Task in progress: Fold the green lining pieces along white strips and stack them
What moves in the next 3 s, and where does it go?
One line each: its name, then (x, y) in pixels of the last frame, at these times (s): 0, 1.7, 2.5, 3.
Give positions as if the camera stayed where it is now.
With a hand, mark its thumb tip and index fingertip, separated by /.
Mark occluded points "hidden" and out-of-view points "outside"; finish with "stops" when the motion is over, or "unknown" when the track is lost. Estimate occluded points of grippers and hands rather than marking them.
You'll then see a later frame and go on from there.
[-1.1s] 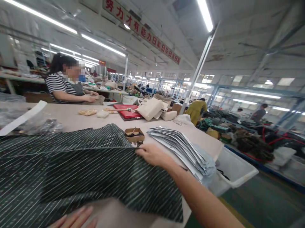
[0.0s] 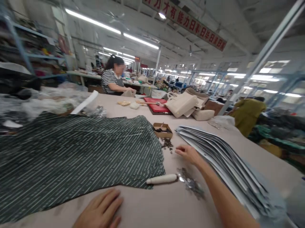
green striped lining piece with white strip: (81, 165) outside outside outside
right hand: (179, 149)/(178, 148) outside/(185, 224) outside outside

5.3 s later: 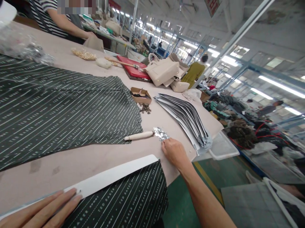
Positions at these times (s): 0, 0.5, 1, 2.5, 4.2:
green striped lining piece with white strip: hidden (83, 227) (98, 219) (91, 224) (106, 215)
white-handled hand tool: (139, 136) (139, 136) (139, 136) (119, 170) (77, 175)
right hand: (165, 143)/(164, 145) (143, 150)/(142, 156) (79, 198)/(83, 197) (127, 142)/(129, 163) outside

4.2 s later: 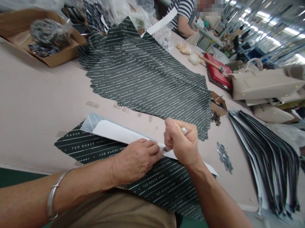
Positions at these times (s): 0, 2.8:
green striped lining piece with white strip: (141, 168) (286, 165)
white-handled hand tool: (175, 139) (203, 139)
right hand: (169, 118)/(177, 143) (227, 123)/(228, 121)

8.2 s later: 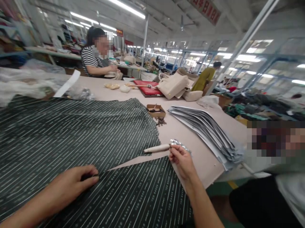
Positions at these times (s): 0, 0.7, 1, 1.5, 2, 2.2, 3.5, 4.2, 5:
green striped lining piece with white strip: (117, 199) outside outside outside outside outside outside (110, 226) outside
left hand: (97, 178)/(92, 186) (101, 181)/(99, 183) (106, 185)/(104, 186) (105, 187)/(106, 188) (104, 186)/(111, 186) (106, 189)/(110, 188) (107, 206)/(114, 198) (112, 194)/(107, 201) (113, 194)/(111, 203)
right hand: (171, 148)/(171, 147) (118, 181)/(118, 181) (115, 181)/(113, 182) (113, 182)/(110, 184) (115, 182)/(111, 178) (115, 186)/(110, 182) (122, 200)/(117, 201) (123, 184)/(123, 185) (118, 193)/(116, 196)

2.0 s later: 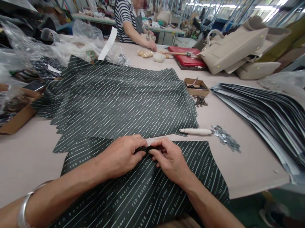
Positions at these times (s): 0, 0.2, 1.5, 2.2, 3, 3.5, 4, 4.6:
green striped lining piece with white strip: (143, 184) (144, 185) (155, 193) (154, 189) (152, 190) (167, 174) (157, 195) (153, 199)
left hand: (143, 151)/(148, 152) (145, 155)/(148, 154) (150, 171)/(156, 167) (154, 162)/(148, 165) (154, 162)/(151, 168) unknown
right hand: (153, 151)/(150, 147) (154, 154)/(150, 150) (163, 171)/(158, 170) (164, 157)/(164, 157) (157, 162)/(156, 164) (153, 163)/(150, 154) (166, 169)/(161, 173) (161, 176)/(158, 179)

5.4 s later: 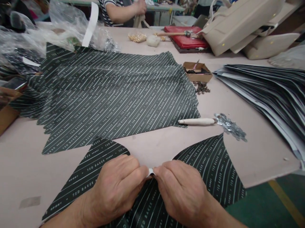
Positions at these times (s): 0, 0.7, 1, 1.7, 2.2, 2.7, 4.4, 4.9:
green striped lining piece with white strip: (148, 196) (151, 191) (152, 191) (148, 192) (149, 191) (148, 188) (143, 170) (139, 172)
left hand: (143, 171)/(148, 175) (152, 163)/(148, 168) (152, 161)/(148, 167) (148, 166)/(145, 170) (141, 169)/(147, 175) (139, 170)/(147, 171) unknown
right hand: (160, 177)/(155, 182) (158, 162)/(161, 166) (158, 162)/(160, 166) (156, 166)/(156, 172) (156, 171)/(154, 178) (156, 178)/(154, 181) (215, 146)/(208, 140) (231, 134)/(226, 134)

